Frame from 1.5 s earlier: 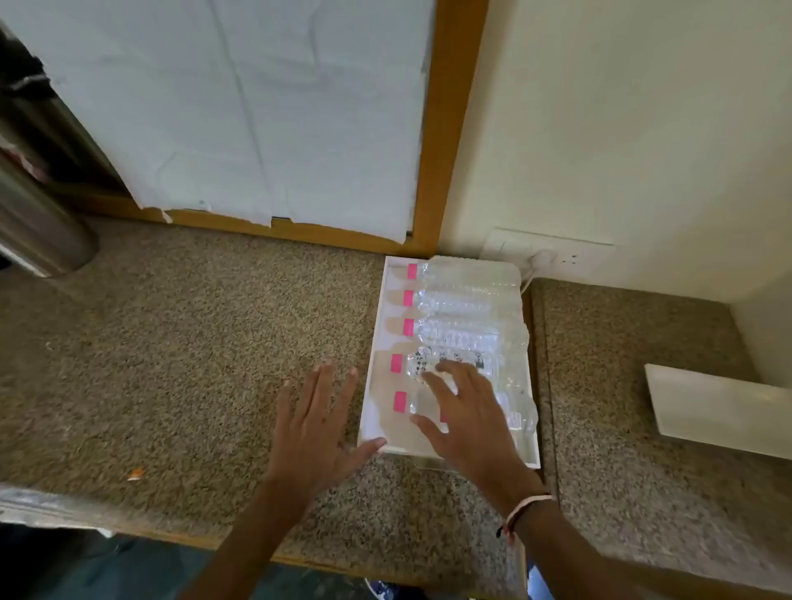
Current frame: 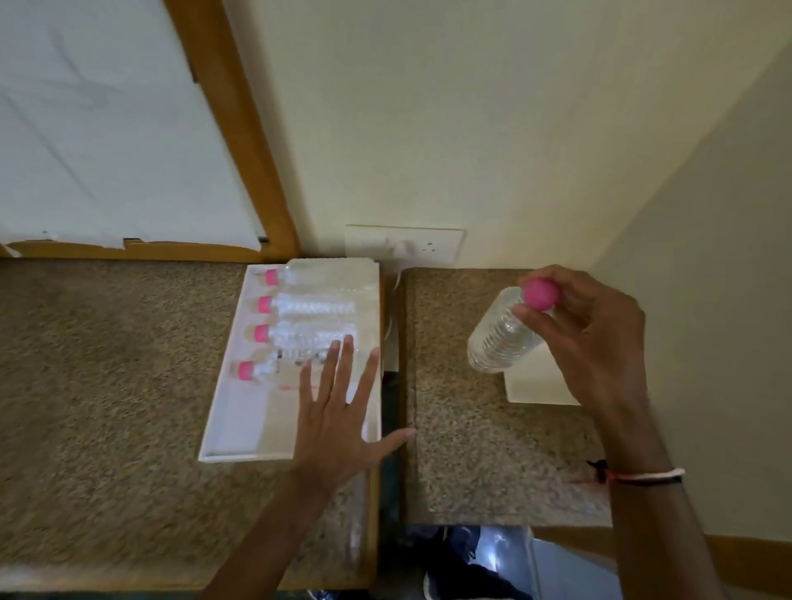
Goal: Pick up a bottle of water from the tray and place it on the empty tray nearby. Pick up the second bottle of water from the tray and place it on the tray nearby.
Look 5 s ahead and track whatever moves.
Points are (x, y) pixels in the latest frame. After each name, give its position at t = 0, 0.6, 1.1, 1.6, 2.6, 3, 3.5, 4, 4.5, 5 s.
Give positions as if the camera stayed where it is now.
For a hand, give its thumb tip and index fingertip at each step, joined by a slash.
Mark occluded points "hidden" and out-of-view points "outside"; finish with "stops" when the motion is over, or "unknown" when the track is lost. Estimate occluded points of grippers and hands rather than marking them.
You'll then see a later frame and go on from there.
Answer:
clear water bottle with pink cap: (507, 328) (571, 332) (561, 336) stops
clear water bottle with pink cap and label: (297, 369) (297, 369) (297, 369) (297, 369) (297, 369) (301, 387) (290, 357) (417, 308) (644, 250) (653, 335)
left hand: (412, 427)/(373, 351) (507, 413)/(471, 360) (506, 416)/(470, 364) (485, 411)/(447, 343) (203, 475)/(170, 412) (201, 473)/(172, 414) (221, 449)/(188, 388) (359, 408)/(316, 338) (489, 392)/(442, 329) (509, 410)/(473, 355)
right hand: (516, 308)/(527, 278) (576, 330)/(580, 305) (564, 335)/(570, 312) (529, 331)/(550, 290) (206, 418)/(232, 350) (263, 410)/(256, 393) (266, 351)/(285, 328) (426, 299)/(443, 267) (672, 238)/(691, 210) (650, 322)/(658, 301)

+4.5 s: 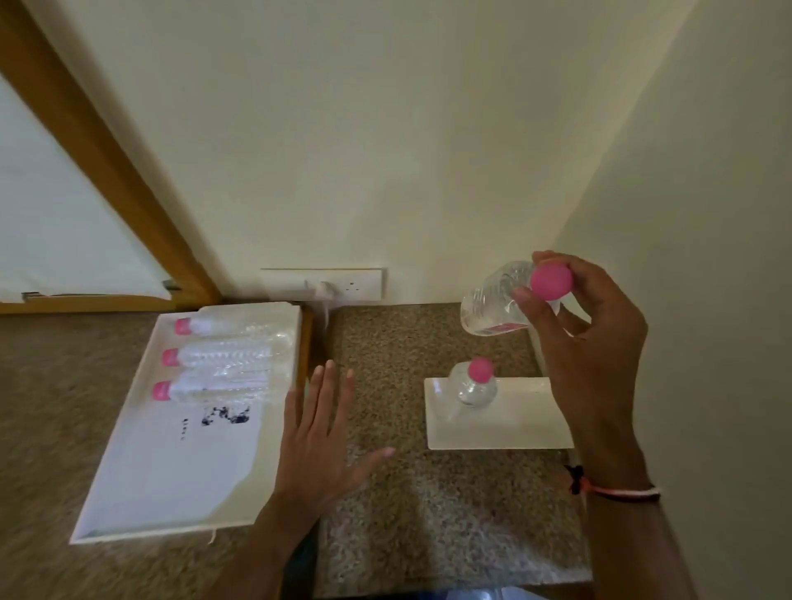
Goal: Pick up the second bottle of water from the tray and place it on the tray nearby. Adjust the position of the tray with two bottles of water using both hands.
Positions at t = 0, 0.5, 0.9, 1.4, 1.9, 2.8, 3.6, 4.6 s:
clear water bottle with pink cap: (474, 382) (474, 382) (474, 382) (474, 382) (474, 382) (474, 382) (474, 382) (404, 411)
clear water bottle with pink cap and label: (507, 299) (553, 377) (547, 393) (546, 391) (546, 391) (546, 391) (546, 391) (494, 406)
small white rectangular tray: (500, 413) (500, 413) (500, 413) (500, 413) (500, 413) (485, 418) (445, 430) (445, 429)
left hand: (391, 446)/(347, 378) (428, 459)/(395, 398) (424, 464)/(396, 409) (408, 436)/(391, 421) (421, 378)/(416, 357) (411, 401)/(421, 382) (373, 419)/(372, 404) (412, 448)/(389, 410)
right hand: (523, 289)/(543, 258) (548, 364)/(556, 341) (550, 383)/(556, 362) (566, 361)/(577, 337) (530, 449)/(543, 466) (529, 445)/(538, 433) (518, 433)/(516, 452) (465, 446)/(482, 399)

